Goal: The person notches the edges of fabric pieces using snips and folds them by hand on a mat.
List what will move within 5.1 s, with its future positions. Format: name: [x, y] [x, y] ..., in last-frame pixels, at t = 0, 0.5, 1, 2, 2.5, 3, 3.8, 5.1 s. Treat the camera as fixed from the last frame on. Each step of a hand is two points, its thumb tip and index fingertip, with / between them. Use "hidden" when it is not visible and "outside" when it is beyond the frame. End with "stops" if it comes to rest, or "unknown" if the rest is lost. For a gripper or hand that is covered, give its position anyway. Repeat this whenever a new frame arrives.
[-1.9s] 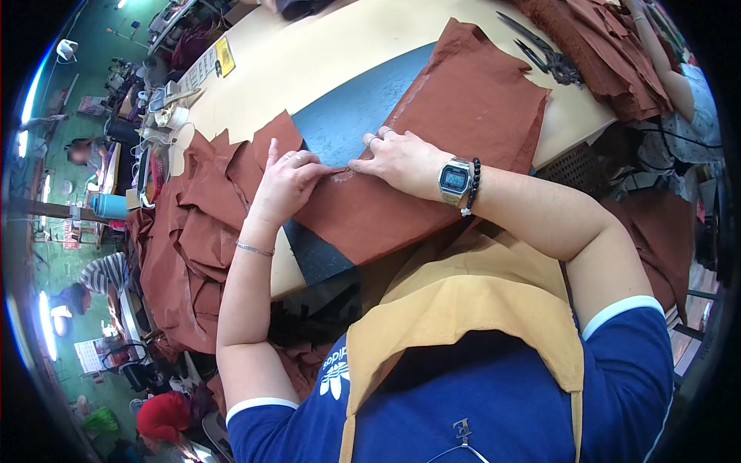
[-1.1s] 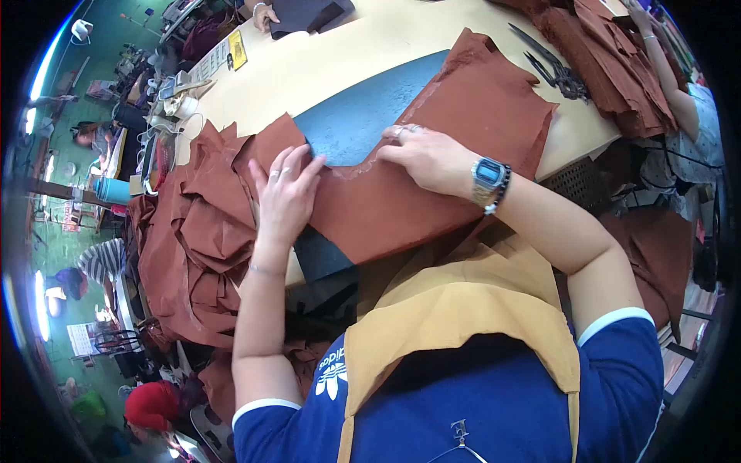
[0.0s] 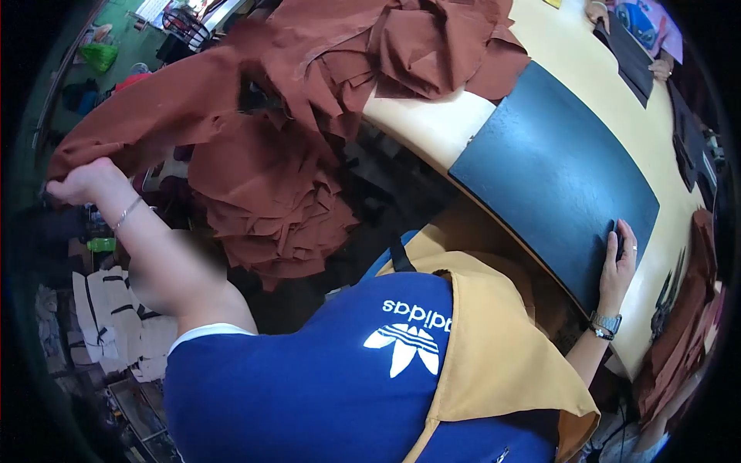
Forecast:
rust-brown fabric piece: [168, 102] [286, 143] stops
rust-brown fabric piece: [431, 49] [431, 49] [431, 49] [431, 49] [431, 49] [431, 49] [431, 49] [450, 34]
left hand: [54, 169]/[58, 150] [306, 158]/[297, 149] [116, 10]/outside unknown

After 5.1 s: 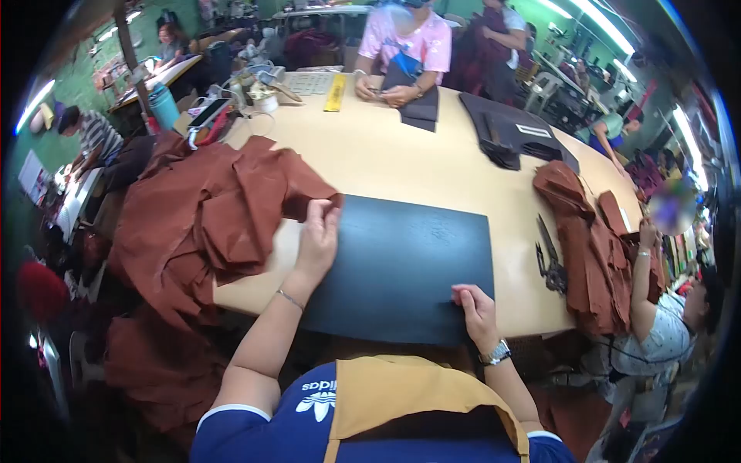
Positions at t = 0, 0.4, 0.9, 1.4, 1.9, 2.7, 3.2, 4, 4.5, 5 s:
rust-brown fabric piece: [249, 206] [372, 230] [410, 222] [413, 214] [438, 205] [458, 202] [452, 200] [443, 200] stops
small black thread snips: [541, 260] [541, 260] [537, 254] [532, 252] [527, 248] [455, 250] [444, 267] [447, 264] [429, 256] [430, 254]
left hand: [335, 210]/[333, 206] [433, 330]/[441, 311] [383, 277]/[384, 267] [426, 264]/[418, 230] [349, 194]/[350, 195] [408, 240]/[392, 263] [398, 225]/[405, 223] [406, 236]/[409, 239] [404, 241]/[405, 236] [401, 238]/[400, 233]
right hand: [463, 291]/[454, 289] [469, 287]/[477, 265] [530, 263]/[534, 253] [533, 256]/[533, 255] [518, 245]/[523, 249] [430, 250]/[423, 254] [423, 265]/[420, 258] [453, 246]/[427, 255] [431, 244]/[415, 255] [431, 245]/[418, 256]

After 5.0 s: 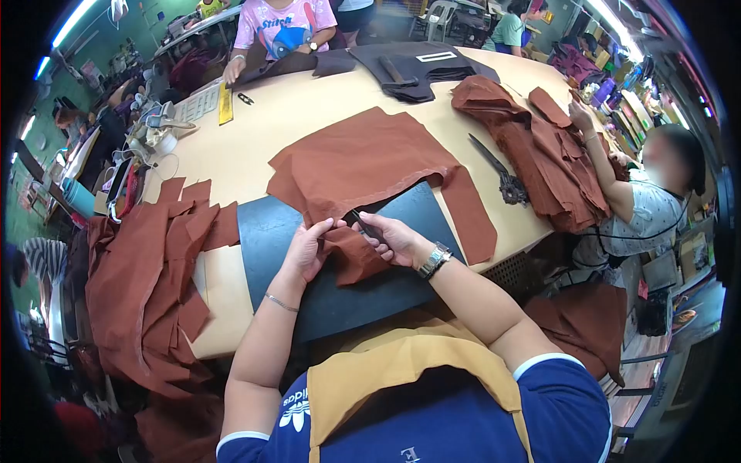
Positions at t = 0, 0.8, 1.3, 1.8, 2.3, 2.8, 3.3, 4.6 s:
rust-brown fabric piece: [357, 160] [357, 160] [354, 158] [330, 159] [330, 159] [341, 153] [286, 195] [278, 199]
small black thread snips: [361, 223] [363, 223] [375, 215] [410, 216] [409, 218] [422, 209] [421, 208] [367, 209]
left hand: [328, 219]/[327, 213] [329, 218]/[327, 214] [321, 215]/[317, 204] outside outside [362, 206]/[351, 178] [329, 225]/[319, 213] [333, 206]/[333, 203]
right hand: [361, 212]/[353, 229] [363, 210]/[355, 228] [374, 210]/[367, 229] [402, 213]/[397, 226] [400, 216]/[397, 228] [418, 203]/[404, 217] [425, 186]/[406, 199] [366, 196]/[356, 209]

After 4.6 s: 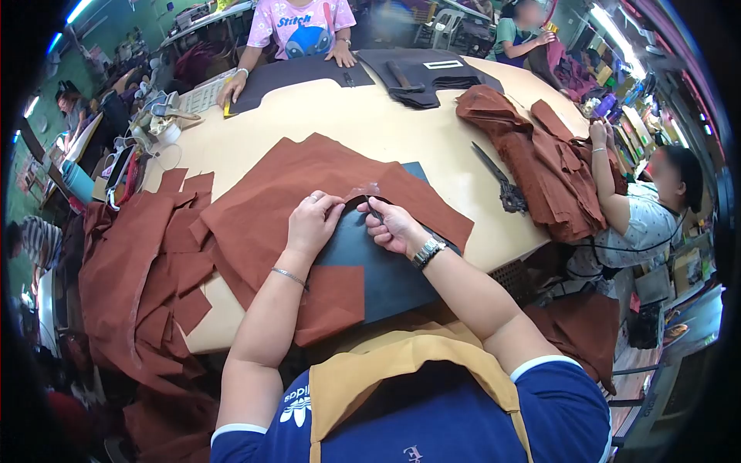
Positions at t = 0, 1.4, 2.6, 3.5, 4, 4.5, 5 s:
rust-brown fabric piece: [284, 194] [294, 191] [318, 261] [344, 269] [343, 268] [337, 264] [331, 263]
small black thread snips: [373, 210] [474, 199] [488, 195] stops
left hand: [339, 205]/[338, 202] [301, 269]/[303, 219] [396, 265]/[392, 225] [376, 223]/[379, 222] [361, 221]/[373, 222] [347, 211]/[357, 213] [346, 207]/[353, 208]
right hand: [371, 197]/[360, 210] [471, 200]/[480, 193] [442, 204]/[445, 190] [417, 223]/[411, 222] [413, 234]/[405, 227] [400, 238]/[392, 226] [390, 230]/[373, 216]

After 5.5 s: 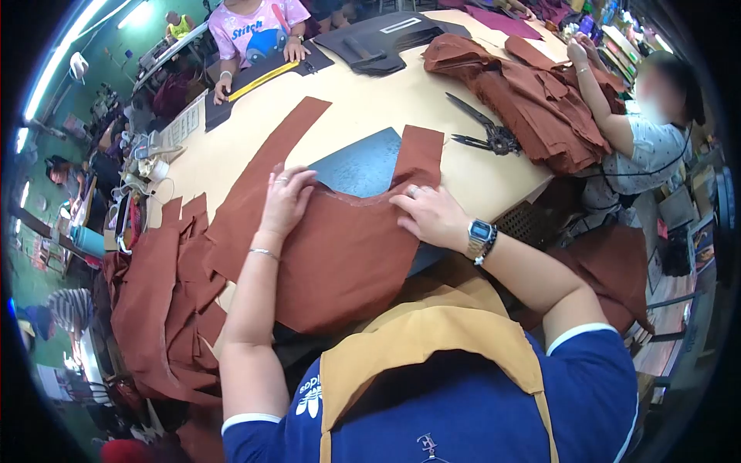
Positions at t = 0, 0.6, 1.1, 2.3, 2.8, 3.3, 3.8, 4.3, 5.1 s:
rust-brown fabric piece: [324, 249] [385, 231] [392, 236] [396, 252] [395, 222] [398, 224] [389, 229] [385, 240] [218, 351]
left hand: [309, 188]/[313, 174] [368, 271]/[359, 224] [352, 215]/[346, 200] [332, 253]/[333, 245] [321, 264]/[322, 260] [306, 272]/[311, 267] [289, 271]/[293, 269] [285, 269]/[282, 258] [144, 399]/[143, 380]
right hand: [409, 217]/[400, 206] [383, 183]/[381, 170] [380, 196]/[367, 183] [358, 259]/[347, 224] [353, 277]/[336, 241] [346, 285]/[328, 255] [340, 287]/[317, 260] [349, 279]/[334, 248] [365, 214]/[359, 195]

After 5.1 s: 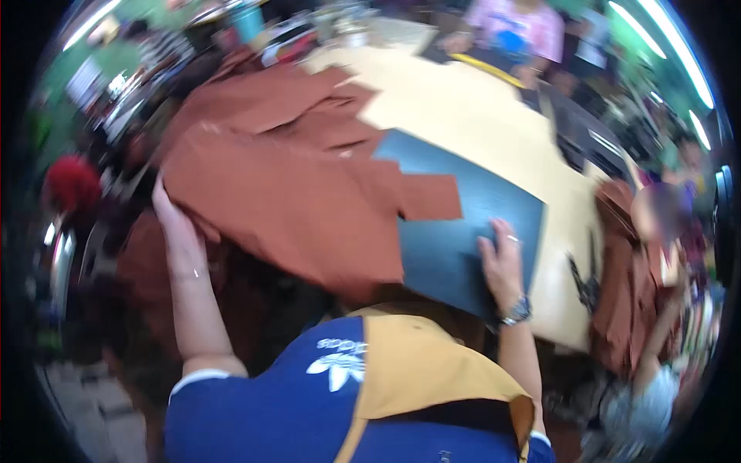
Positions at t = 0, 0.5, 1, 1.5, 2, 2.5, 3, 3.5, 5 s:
rust-brown fabric piece: [295, 208] [93, 252] [163, 258] [163, 258] [163, 258] hidden hidden hidden hidden
rust-brown fabric piece: [255, 102] [255, 102] [255, 102] [247, 110] [493, 184] [502, 185] [508, 179] [516, 178] [538, 190]
small black thread snips: [578, 281] [578, 281] [578, 281] [578, 281] [578, 281] [576, 280] [575, 278] hidden [466, 288]
left hand: [162, 166]/[179, 153] [46, 190]/[46, 206] [174, 228]/[177, 220] [294, 107]/[292, 102] [467, 211]/[486, 172] [462, 194]/[454, 158] [467, 178]/[457, 144] [465, 199]/[463, 165] [459, 179]/[474, 189]
right hand: [484, 240]/[493, 223] [480, 244]/[486, 228] [479, 246]/[488, 228] [483, 244]/[491, 233] [519, 243]/[542, 219] [593, 265]/[584, 278] [569, 285]/[576, 283] [503, 256]/[520, 249] [452, 291]/[463, 290]

